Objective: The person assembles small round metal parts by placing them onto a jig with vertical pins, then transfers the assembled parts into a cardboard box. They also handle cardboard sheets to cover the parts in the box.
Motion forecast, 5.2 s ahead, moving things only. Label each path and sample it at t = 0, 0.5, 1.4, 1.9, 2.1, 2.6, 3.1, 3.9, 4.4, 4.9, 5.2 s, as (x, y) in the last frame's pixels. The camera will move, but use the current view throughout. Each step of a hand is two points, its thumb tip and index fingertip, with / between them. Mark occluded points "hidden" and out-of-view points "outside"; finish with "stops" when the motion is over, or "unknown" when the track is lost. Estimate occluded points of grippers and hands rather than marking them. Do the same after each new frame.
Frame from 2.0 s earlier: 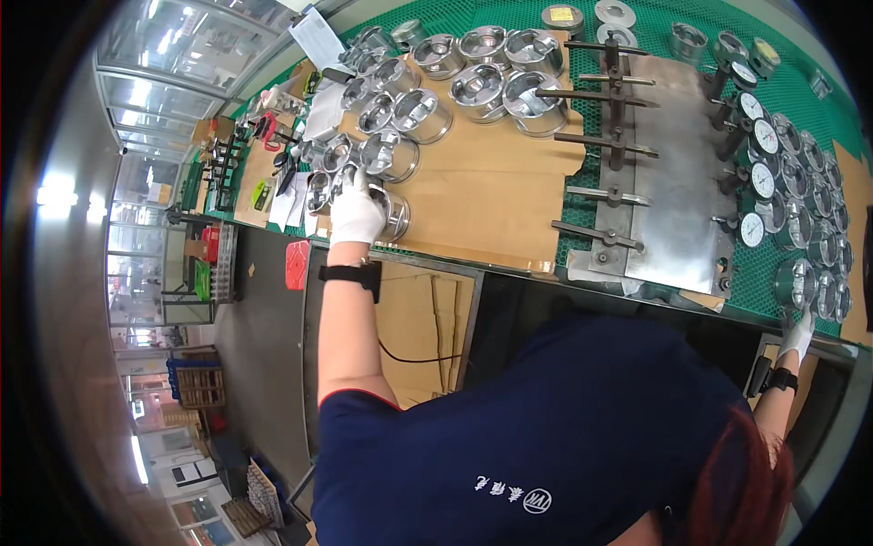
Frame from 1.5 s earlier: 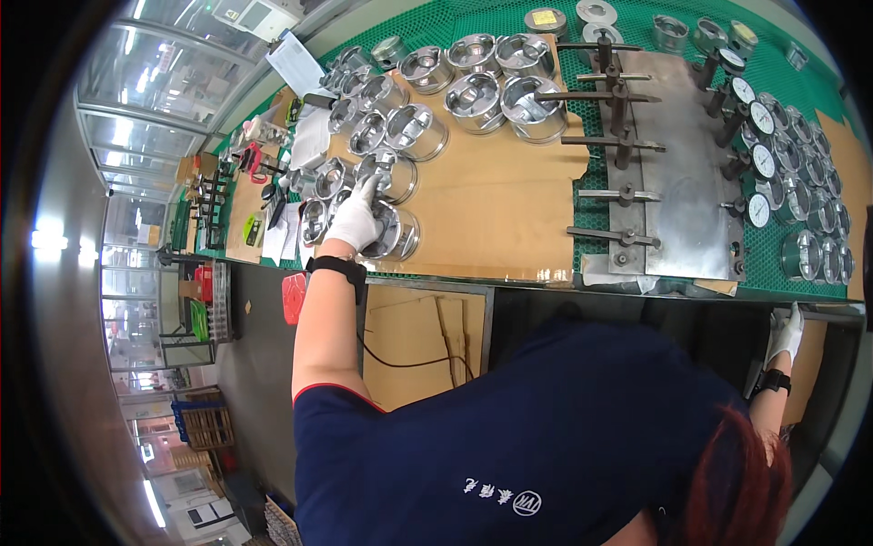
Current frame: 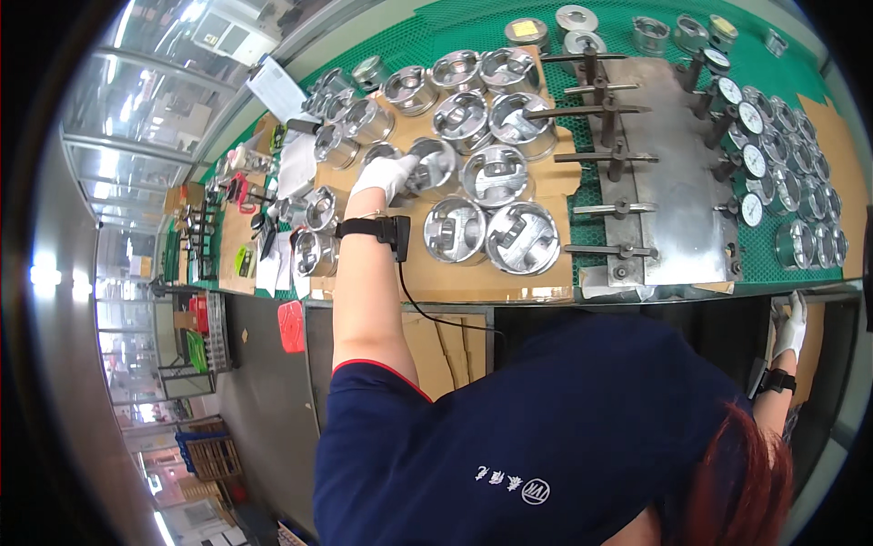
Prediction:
silver metal piston: (325, 209) (332, 207) (399, 222) stops
silver metal piston: (314, 253) (317, 246) (492, 369) (727, 265) (716, 240) (705, 207) (698, 198) (694, 195) (802, 278) (748, 235) (764, 234)
left hand: (408, 157)/(395, 165) (336, 221)/(325, 214) (474, 303)/(465, 265) (711, 275)/(702, 208) (705, 259)/(700, 197) (696, 246)/(701, 182) (684, 239)/(691, 174) (687, 232)/(694, 175) (796, 264)/(780, 217) (762, 268)/(761, 230) (734, 260)/(726, 221)
right hand: (796, 295)/(795, 289) (796, 299)/(797, 290) (752, 212)/(736, 182) (741, 255)/(727, 174) (709, 254)/(706, 177) (711, 274)/(708, 234) (704, 274)/(706, 224) (699, 272)/(700, 226) (801, 285)/(808, 261) (756, 237)/(749, 238) (782, 239)/(782, 231)

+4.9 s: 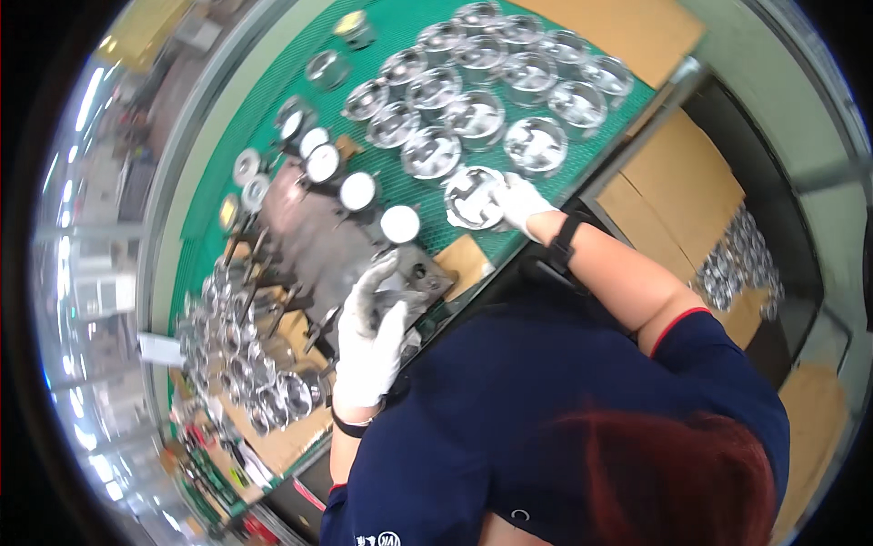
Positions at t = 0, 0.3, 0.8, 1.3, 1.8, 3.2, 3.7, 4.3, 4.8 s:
silver metal piston: (476, 197) (473, 191) (473, 191) (479, 191) (444, 181) (723, 320) (722, 310) stops
silver metal piston: (535, 146) (535, 146) (537, 158) (644, 271) (717, 463) (720, 366) (731, 321) (732, 314) (722, 328)
silver metal piston: (475, 117) (475, 117) (477, 122) (661, 201) (761, 450) (746, 346) (759, 301) (762, 290) (762, 289)
silver metal piston: (431, 153) (431, 153) (431, 153) (433, 151) (410, 140) (732, 296) stops
left hand: (403, 303)/(388, 260) (376, 321)/(358, 288) (422, 338)/(404, 311) (483, 187)/(460, 176) (446, 154)/(419, 143) (728, 311)/(730, 304) (730, 325)/(739, 313) (709, 333)/(718, 314) (708, 331)/(714, 312)
right hand: (488, 186)/(492, 187) (503, 168)/(503, 157) (516, 134)/(487, 127) (669, 260)/(667, 225) (743, 459)/(755, 451) (734, 361)/(739, 352) (749, 316)/(752, 306) (752, 308)/(754, 287) (737, 328)/(730, 336)

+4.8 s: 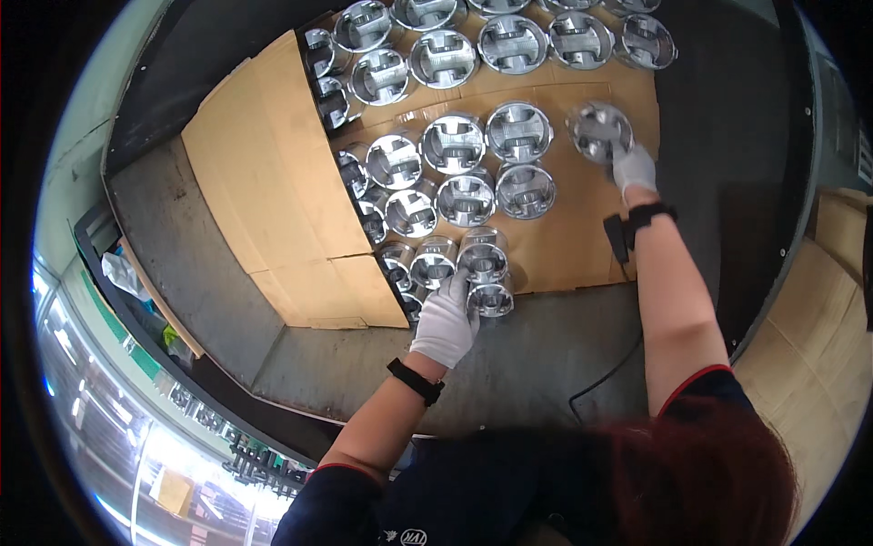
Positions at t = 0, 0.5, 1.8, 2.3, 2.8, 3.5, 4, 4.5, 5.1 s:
silver metal piston: (600, 132) (593, 185) hidden hidden hidden (573, 105) stops
silver metal piston: hidden hidden (191, 414) (195, 397) (194, 401) (375, 358) (533, 242) (524, 242) (524, 242)
silver metal piston: hidden hidden (207, 402) (212, 388) (214, 389) (434, 390) (542, 286) (532, 278) (532, 278)
silver metal piston: (169, 397) (169, 397) (169, 397) (170, 396) (146, 422) (682, 288) (655, 258) (589, 185) hidden
silver metal piston: (176, 397) (176, 397) (176, 397) (181, 387) (186, 432) (640, 331) (623, 305) (586, 236) hidden
left hand: (473, 311)/(460, 269) (470, 327)/(459, 289) (210, 407)/(192, 409) (203, 395)/(190, 393) (201, 401)/(197, 398) (408, 401)/(387, 377) (542, 273)/(544, 253) (501, 325)/(499, 294) (302, 398)/(272, 385)
right hand: (612, 138)/(618, 150) (605, 183)/(613, 191) (448, 256)/(451, 232) (171, 391)/(169, 388) (168, 424)/(147, 421) (668, 320)/(681, 290) (641, 293)/(650, 270) (593, 199)/(594, 188) (590, 205)/(594, 162)

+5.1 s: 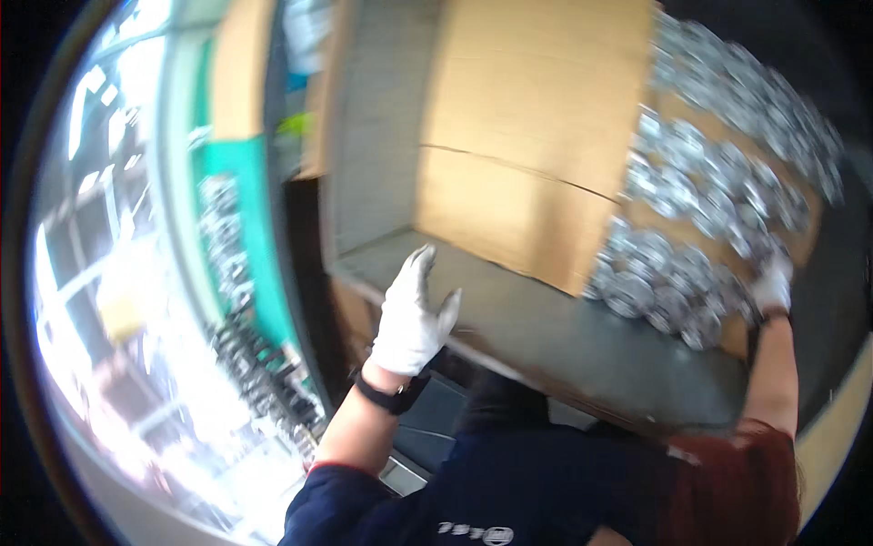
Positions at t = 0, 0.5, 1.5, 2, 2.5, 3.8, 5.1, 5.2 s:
silver metal piston: (203, 196) (203, 196) (204, 194) (781, 374) (816, 281) (817, 230) stops
silver metal piston: (209, 198) (209, 198) (246, 221) (718, 421) (784, 317) (802, 266) stops
silver metal piston: hidden (203, 224) (210, 222) (196, 233) (547, 335) (775, 316) stops
silver metal piston: hidden (227, 223) (234, 218) (229, 227) (550, 404) (755, 363) (754, 347) (754, 347)
left hand: (449, 293)/(428, 251) (223, 216)/(216, 213) (223, 206)/(225, 208) (215, 223)/(205, 221) (467, 311)/(520, 290) (759, 339)/(765, 329) (263, 248)/(238, 240) (237, 272)/(217, 268)
right hand: (754, 273)/(772, 242) (411, 70)/(364, 39) (236, 201)/(223, 186) (743, 392)/(766, 367) (805, 298)/(807, 280) (744, 439)/(747, 439) (673, 425)/(683, 416) (617, 420)/(633, 409)

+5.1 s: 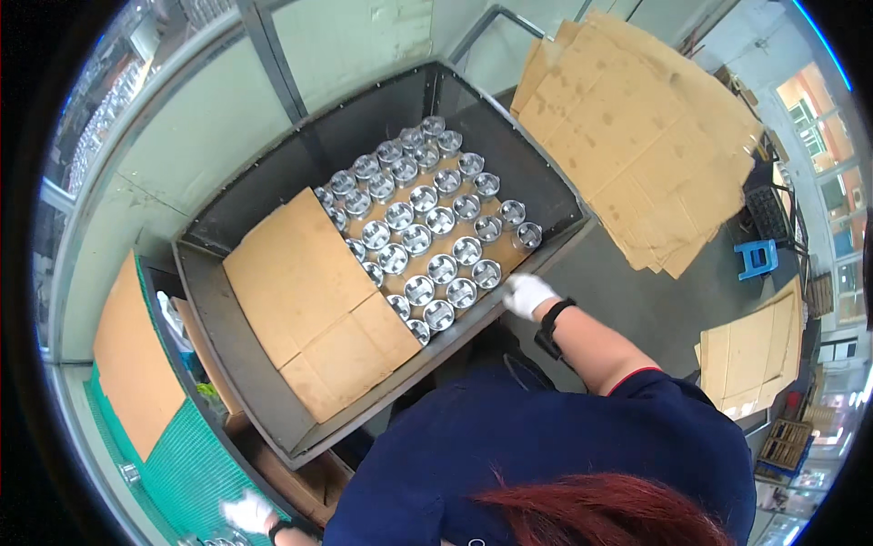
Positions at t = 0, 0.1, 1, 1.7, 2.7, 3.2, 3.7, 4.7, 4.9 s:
silver metal piston: hidden hidden hidden (376, 363) (522, 266) (519, 271) (510, 278) hidden hidden
left hand: (239, 482)/(217, 488) (235, 522)/(218, 531) (233, 523)/(229, 516) (394, 391)/(399, 382) (458, 391)/(448, 393) (468, 394)/(456, 398) (474, 402)/(461, 405) (755, 160)/(748, 149) (720, 172)/(707, 160)
right hand: (515, 296)/(518, 291) (490, 332)/(493, 323) (473, 352)/(479, 341) (394, 380)/(413, 359) (529, 258)/(531, 258) (527, 259)/(527, 261) (515, 270)/(514, 270) (704, 193)/(700, 185) (773, 191)/(770, 185)

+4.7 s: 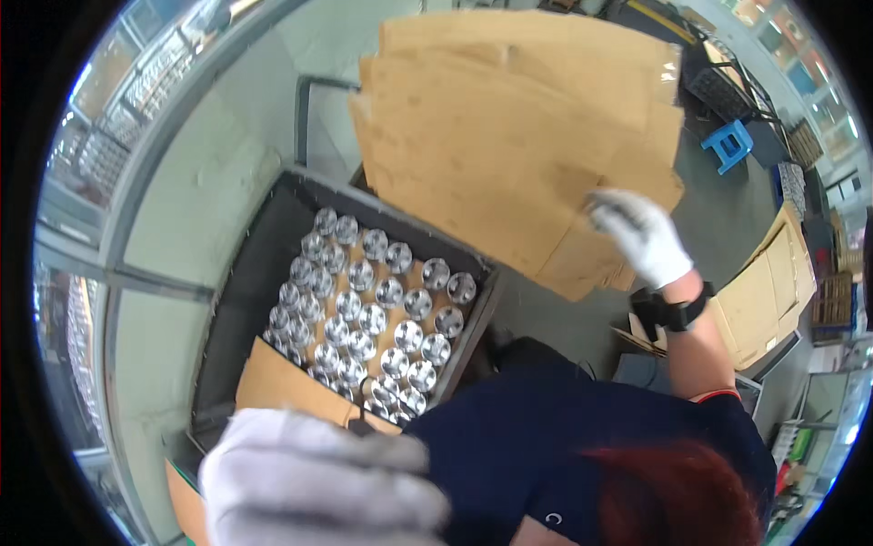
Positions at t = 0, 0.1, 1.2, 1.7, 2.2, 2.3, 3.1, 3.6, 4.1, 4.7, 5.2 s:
large taped cardboard sheet: (546, 48) (546, 48) (750, 97) (605, 46) (347, 64) (288, 158) (358, 313) (356, 302) stops
left hand: (421, 527)/(415, 498) (455, 435)/(438, 403) (574, 225)/(586, 174) (576, 218)/(577, 169) (258, 269)/(273, 223) (237, 381)/(236, 359) (395, 393)/(402, 395) (404, 381)/(411, 377) (400, 372)/(410, 371) (406, 404)/(401, 408) (383, 387)/(382, 386)
right hand: (605, 223)/(599, 207) (725, 155)/(719, 143) (841, 148)/(837, 139) unknown

